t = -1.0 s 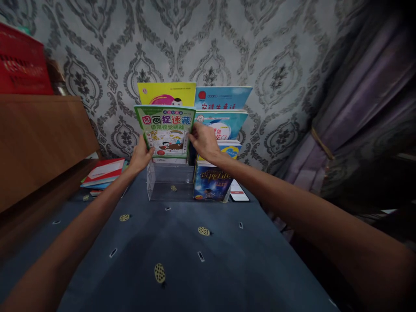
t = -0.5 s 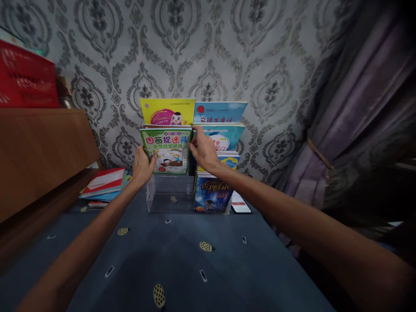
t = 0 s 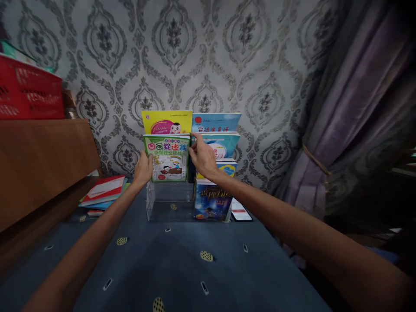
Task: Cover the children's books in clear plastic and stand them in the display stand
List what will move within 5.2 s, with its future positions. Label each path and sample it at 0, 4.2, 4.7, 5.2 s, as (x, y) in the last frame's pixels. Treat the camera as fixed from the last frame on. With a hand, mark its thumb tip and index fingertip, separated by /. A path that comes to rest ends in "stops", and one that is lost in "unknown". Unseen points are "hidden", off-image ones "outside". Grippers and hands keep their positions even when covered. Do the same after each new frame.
red picture puzzle book: (105, 189) (110, 196) (114, 215) (122, 251)
left hand: (151, 155)/(151, 155) (114, 205)/(110, 206) (121, 235)/(119, 234) (124, 284)/(128, 283)

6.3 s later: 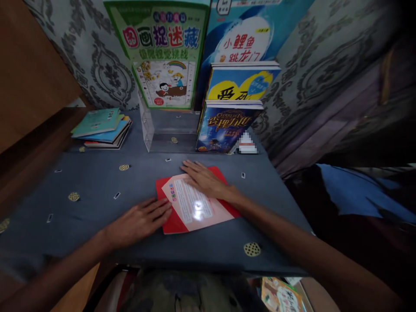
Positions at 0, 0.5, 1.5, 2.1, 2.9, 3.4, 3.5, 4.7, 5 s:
left hand: (156, 221)/(174, 215) (156, 189)/(171, 181) (158, 178)/(167, 168) (162, 179)/(167, 172) (165, 181)/(169, 175) (164, 181)/(169, 175) (164, 181)/(169, 175) (187, 187)/(196, 179) (191, 186)/(195, 176)
right hand: (183, 180)/(180, 168) (213, 178)/(206, 167) (172, 181)/(166, 174) (167, 214)/(161, 195) (214, 199)/(212, 176) (192, 240)/(194, 203) (178, 248)/(181, 208) (213, 231)/(217, 203) (211, 230)/(213, 201)

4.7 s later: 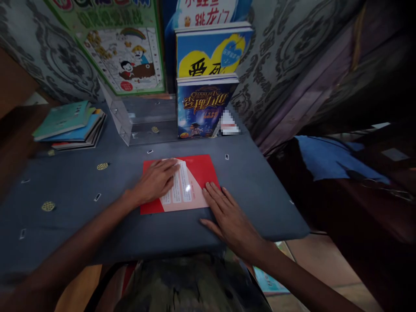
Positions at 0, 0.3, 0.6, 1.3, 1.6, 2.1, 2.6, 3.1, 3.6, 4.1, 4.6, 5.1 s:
red picture puzzle book: (179, 184) (179, 184) (175, 195) (162, 209) (158, 197) (169, 165) (171, 185) stops
left hand: (171, 177)/(179, 168) (175, 176)/(179, 164) (165, 176)/(168, 166) (153, 179)/(157, 173) (143, 167)/(150, 170) (141, 160)/(149, 165) (145, 171)/(144, 173) (150, 167)/(152, 157) (151, 166)/(153, 157) (182, 179)/(192, 172) (190, 223)/(204, 219) (163, 225)/(178, 219)
right hand: (200, 217)/(201, 188) (198, 216)/(197, 188) (179, 232)/(176, 194) (177, 234)/(161, 214) (181, 211)/(164, 199) (186, 147)/(178, 150) (181, 165)/(177, 153) (159, 172)/(157, 157) (186, 158)/(181, 148) (188, 157)/(181, 147) (186, 160)/(182, 148) (186, 161)/(181, 150)

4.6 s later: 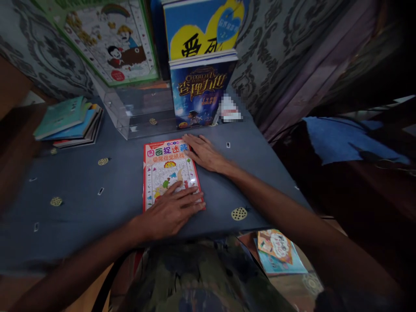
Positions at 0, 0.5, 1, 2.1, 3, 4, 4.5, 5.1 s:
red picture puzzle book: (172, 176) (172, 176) (172, 176) (150, 173) (151, 168) (150, 169) stops
left hand: (191, 212)/(205, 207) (164, 215)/(179, 209) (149, 207)/(157, 189) (177, 180)/(172, 166) (172, 178)/(172, 171) (170, 177)/(172, 170) (172, 177)/(172, 171) (140, 170)/(140, 162)
right hand: (185, 151)/(180, 139) (186, 151)/(180, 141) (140, 225)/(135, 196) (185, 156)/(174, 150) (193, 146)/(185, 145) (195, 143)/(186, 143) (188, 153)/(183, 157) (184, 161)/(181, 165)

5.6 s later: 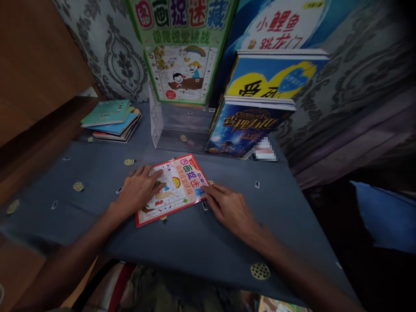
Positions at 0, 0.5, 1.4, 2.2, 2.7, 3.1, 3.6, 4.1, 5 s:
red picture puzzle book: (172, 188) (176, 182) stops
left hand: (161, 182)/(160, 174) (162, 184)/(156, 182) (183, 217)/(188, 205) (184, 213)/(188, 209) (183, 215)/(189, 210) (193, 201)/(203, 193) (203, 165)/(205, 157) (172, 158)/(175, 152) (165, 157)/(168, 152)
right hand: (206, 193)/(200, 192) (198, 167)/(191, 163) (197, 173)/(191, 172) (204, 194)/(194, 190) (197, 220)/(191, 221) (195, 229)/(201, 229) (195, 229)/(201, 229) (198, 224)/(198, 226) (204, 212)/(194, 205)

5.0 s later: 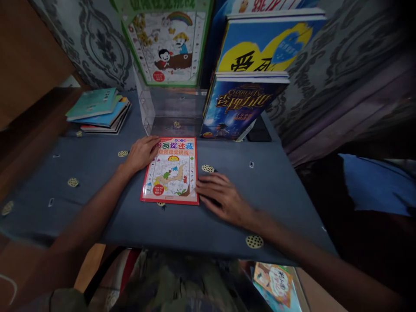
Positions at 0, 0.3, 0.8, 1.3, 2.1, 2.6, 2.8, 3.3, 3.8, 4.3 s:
red picture puzzle book: (172, 168) (172, 168) (172, 168) (172, 168) (172, 168) (175, 168) (174, 167) (170, 140) (179, 179) (175, 181)
left hand: (159, 146)/(162, 141) (157, 145)/(162, 141) (152, 144)/(161, 142) (155, 144)/(162, 142) (155, 146)/(157, 136) (159, 142)/(161, 139) (157, 138)/(159, 135) (130, 132)/(140, 132) (149, 195)/(164, 187) (149, 183)/(158, 181)
right hand: (201, 194)/(192, 189) (183, 183)/(175, 181) (147, 194)/(136, 190) (174, 210)/(165, 193) (189, 168)/(186, 154) (197, 159)/(199, 144) (198, 157)/(195, 156) (212, 148)/(200, 139) (203, 180)/(192, 181) (172, 165)/(161, 162)

